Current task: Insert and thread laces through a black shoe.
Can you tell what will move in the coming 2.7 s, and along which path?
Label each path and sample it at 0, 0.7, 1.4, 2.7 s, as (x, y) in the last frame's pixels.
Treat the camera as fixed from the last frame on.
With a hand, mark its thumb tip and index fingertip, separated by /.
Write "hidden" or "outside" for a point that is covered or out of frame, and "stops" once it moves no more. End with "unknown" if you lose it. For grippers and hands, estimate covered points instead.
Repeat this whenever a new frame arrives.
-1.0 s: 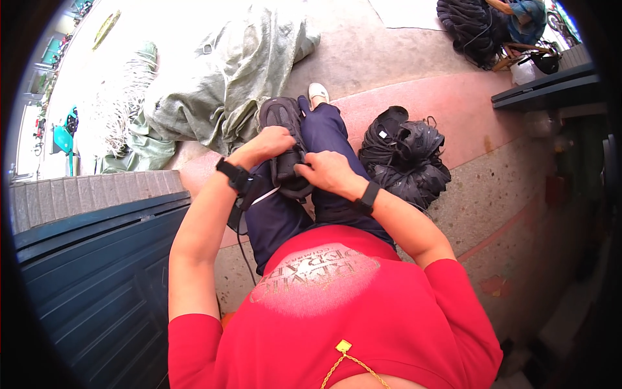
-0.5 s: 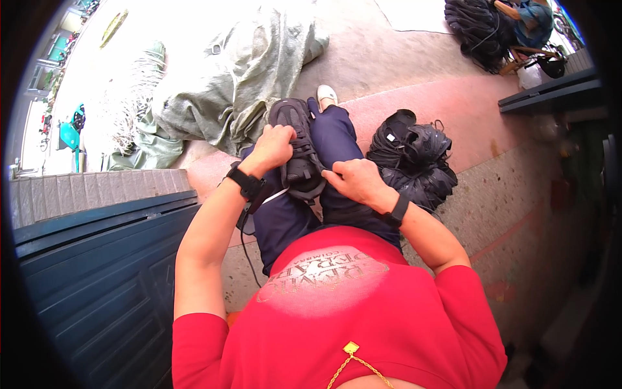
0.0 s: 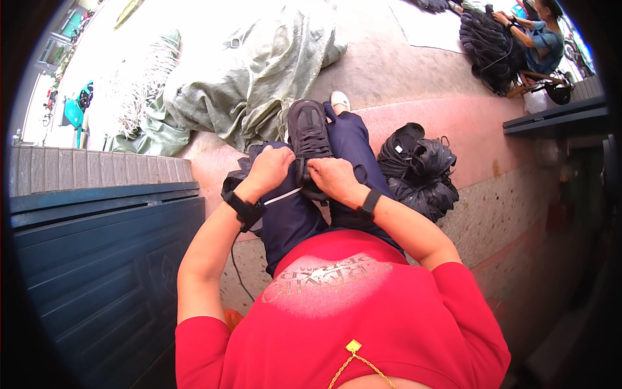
black shoelace: (309, 151) (312, 150) (358, 114) (314, 153)
left hand: (290, 159)/(287, 158) (282, 152)/(287, 144) (339, 156)/(342, 155) (287, 169)/(287, 171)
right hand: (310, 171)/(311, 169) (341, 119)/(355, 140) (460, 47)/(459, 70) (332, 160)/(335, 156)

